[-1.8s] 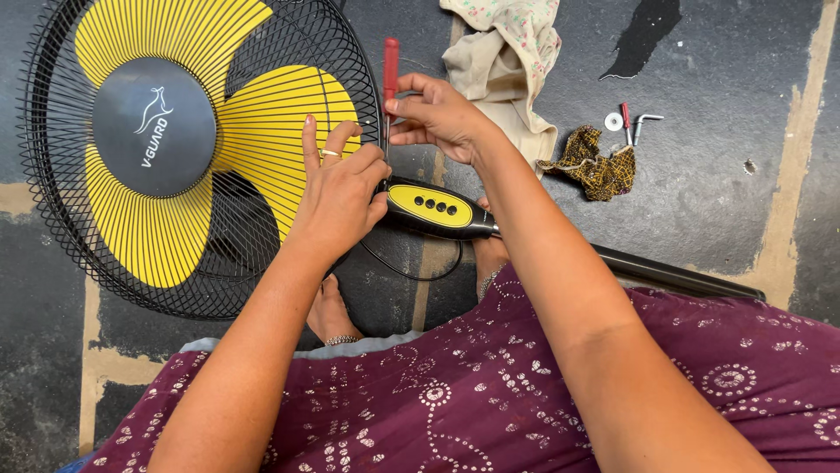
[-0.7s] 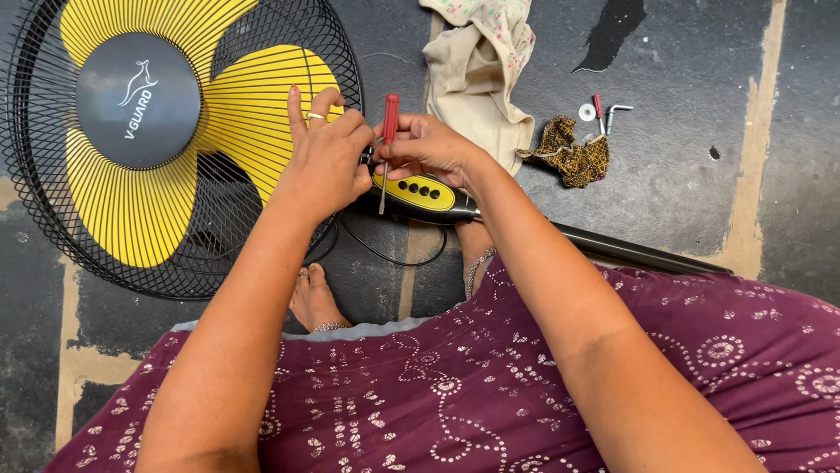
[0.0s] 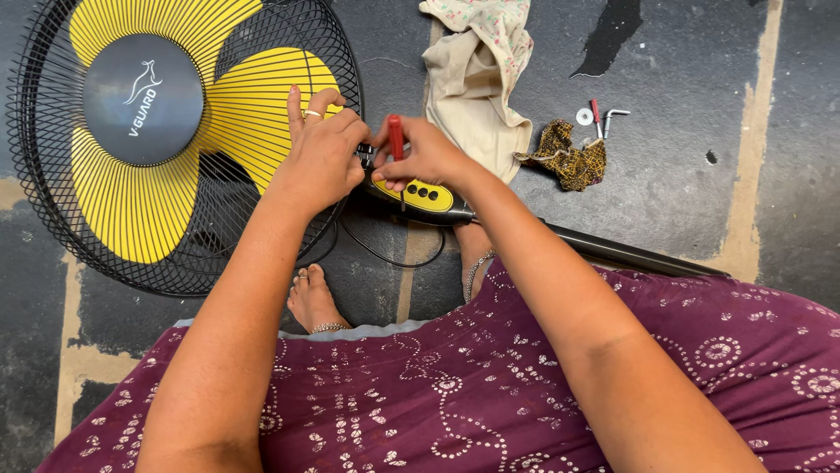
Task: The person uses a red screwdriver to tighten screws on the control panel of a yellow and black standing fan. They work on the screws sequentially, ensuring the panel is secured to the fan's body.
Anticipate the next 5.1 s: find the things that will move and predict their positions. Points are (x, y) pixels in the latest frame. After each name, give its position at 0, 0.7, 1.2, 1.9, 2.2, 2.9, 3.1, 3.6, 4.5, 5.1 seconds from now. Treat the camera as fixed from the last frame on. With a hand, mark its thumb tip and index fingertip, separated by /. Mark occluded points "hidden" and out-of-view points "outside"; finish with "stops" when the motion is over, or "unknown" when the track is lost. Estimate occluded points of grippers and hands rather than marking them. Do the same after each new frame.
red-handled screwdriver: (399, 162) (399, 161) (403, 146) (395, 158) (398, 153) (419, 96) (414, 94) (401, 91) (392, 87) (392, 90)
left hand: (353, 160)/(365, 141) (361, 175)/(365, 142) (368, 193)/(375, 125) (354, 171)/(366, 137) (357, 168)/(368, 136) (358, 172)/(368, 143) (361, 174)/(371, 144) (365, 175)/(374, 149) (372, 181)/(379, 152) (374, 179)/(379, 157)
right hand: (379, 173)/(381, 148) (372, 171)/(380, 151) (374, 154)/(384, 140) (367, 161)/(376, 141) (370, 157)/(377, 144) (426, 81)/(431, 49) (421, 83)/(452, 39) (421, 60)/(420, 31) (404, 30)/(392, 23) (404, 29)/(391, 23)

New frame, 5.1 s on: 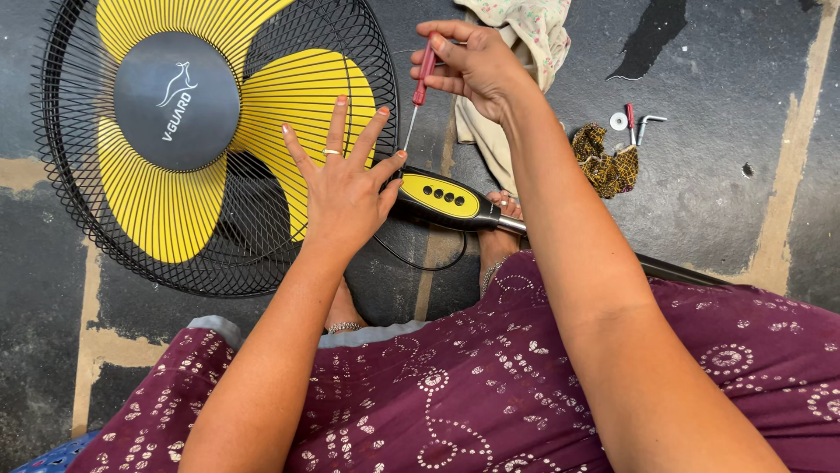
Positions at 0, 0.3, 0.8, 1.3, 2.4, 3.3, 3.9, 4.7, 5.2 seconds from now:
red-handled screwdriver: (419, 97) (425, 102) (430, 105) (422, 109) (429, 105) (399, 88) (414, 89) (426, 99) (434, 105)
right hand: (434, 37)/(421, 29) (432, 43)/(441, 50) (441, 51)/(453, 61) (429, 83)/(418, 74) (437, 75)/(447, 67) (393, 100)/(405, 104) (407, 102)/(427, 64) (413, 99)/(450, 43) (436, 59)/(455, 57)

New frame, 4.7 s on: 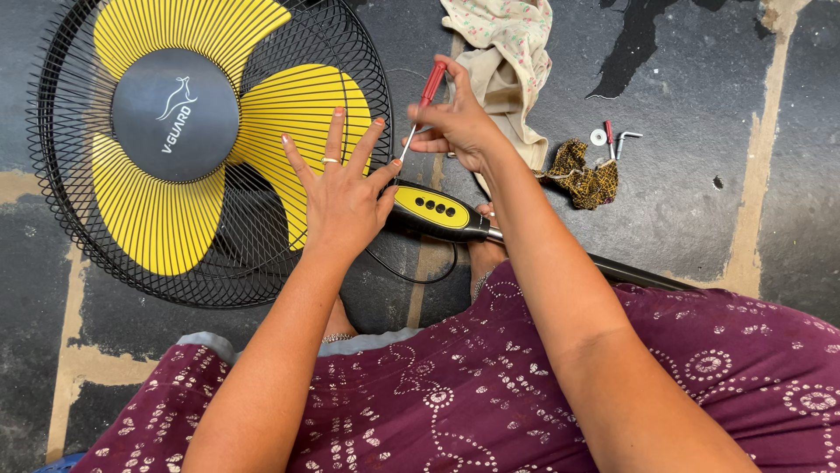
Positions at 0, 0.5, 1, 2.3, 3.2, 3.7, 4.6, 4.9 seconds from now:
right hand: (409, 112)/(444, 60) (431, 74)/(449, 73) (431, 77)/(439, 76) (424, 70)/(428, 56) (437, 77)/(443, 70) (439, 76)/(439, 72) (418, 89)/(417, 112) (422, 98)/(423, 116)

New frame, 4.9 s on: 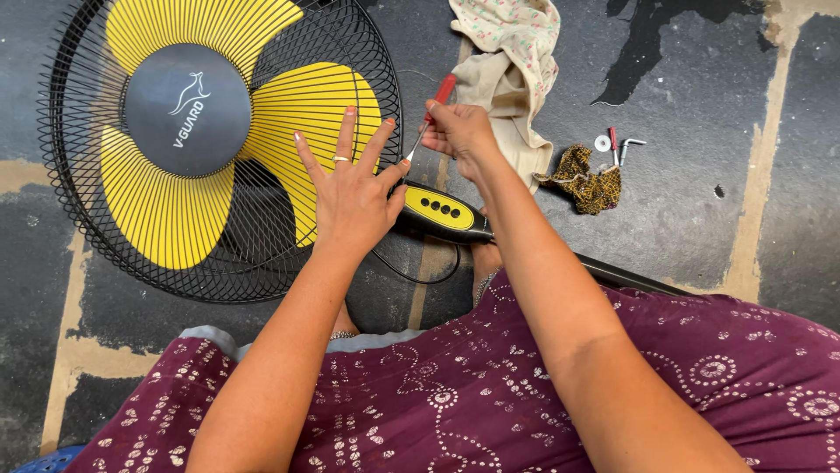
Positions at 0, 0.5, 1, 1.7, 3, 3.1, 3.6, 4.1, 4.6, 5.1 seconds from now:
left hand: (402, 193)/(404, 173) (403, 193)/(405, 173) (401, 193)/(404, 173) (399, 192)/(387, 183) (403, 194)/(391, 186) stops
right hand: (430, 100)/(430, 118) (427, 109)/(436, 97) (433, 103)/(447, 99) (430, 82)/(444, 61) (434, 65)/(440, 49) (434, 64)/(441, 55) (427, 72)/(444, 54) (428, 63)/(426, 37) (419, 105)/(411, 100) (429, 97)/(450, 64)

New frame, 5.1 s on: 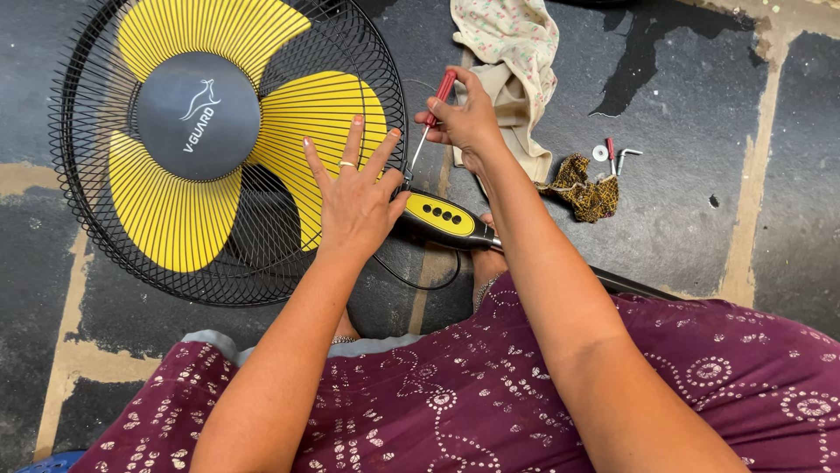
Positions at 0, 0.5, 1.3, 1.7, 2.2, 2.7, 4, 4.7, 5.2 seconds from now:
right hand: (430, 101)/(450, 68) (435, 100)/(443, 67) (458, 59)/(448, 66) (438, 66)/(435, 74) (418, 75)/(434, 74) (430, 75)/(428, 72) (426, 70)/(429, 61) (428, 71)/(437, 63) (437, 69)/(435, 64)

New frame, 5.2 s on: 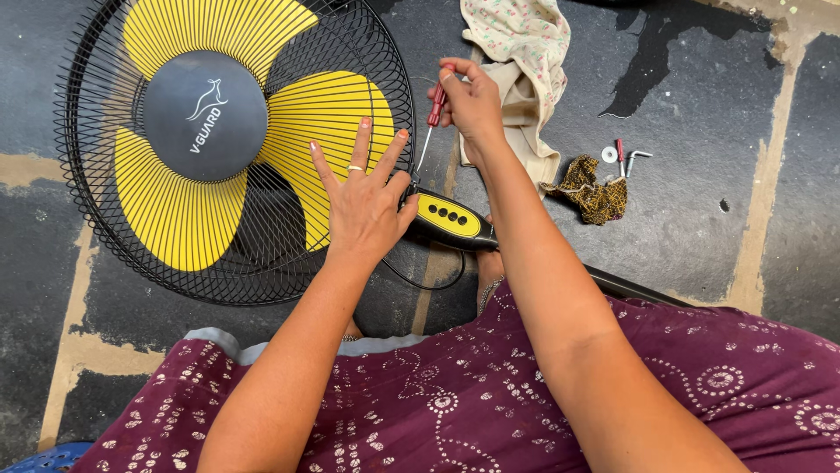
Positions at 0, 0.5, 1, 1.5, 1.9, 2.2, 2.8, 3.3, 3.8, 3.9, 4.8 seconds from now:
left hand: (413, 200)/(400, 194) (413, 200)/(400, 193) (414, 200)/(399, 193) (414, 198)/(401, 192) (413, 198)/(397, 193) (414, 194)/(399, 189) (398, 191)/(421, 148) (404, 190)/(413, 157) (400, 181)/(408, 164) (400, 183)/(408, 165) (413, 188)/(417, 170)
right hand: (442, 69)/(440, 64) (444, 74)/(439, 65) (429, 71)/(431, 53) (447, 64)/(441, 57) (452, 74)/(445, 64) (409, 131)/(406, 136) (427, 167)/(419, 159) (418, 176)/(424, 154) (415, 177)/(424, 167) (415, 176)/(425, 168) (591, 175)/(602, 150)

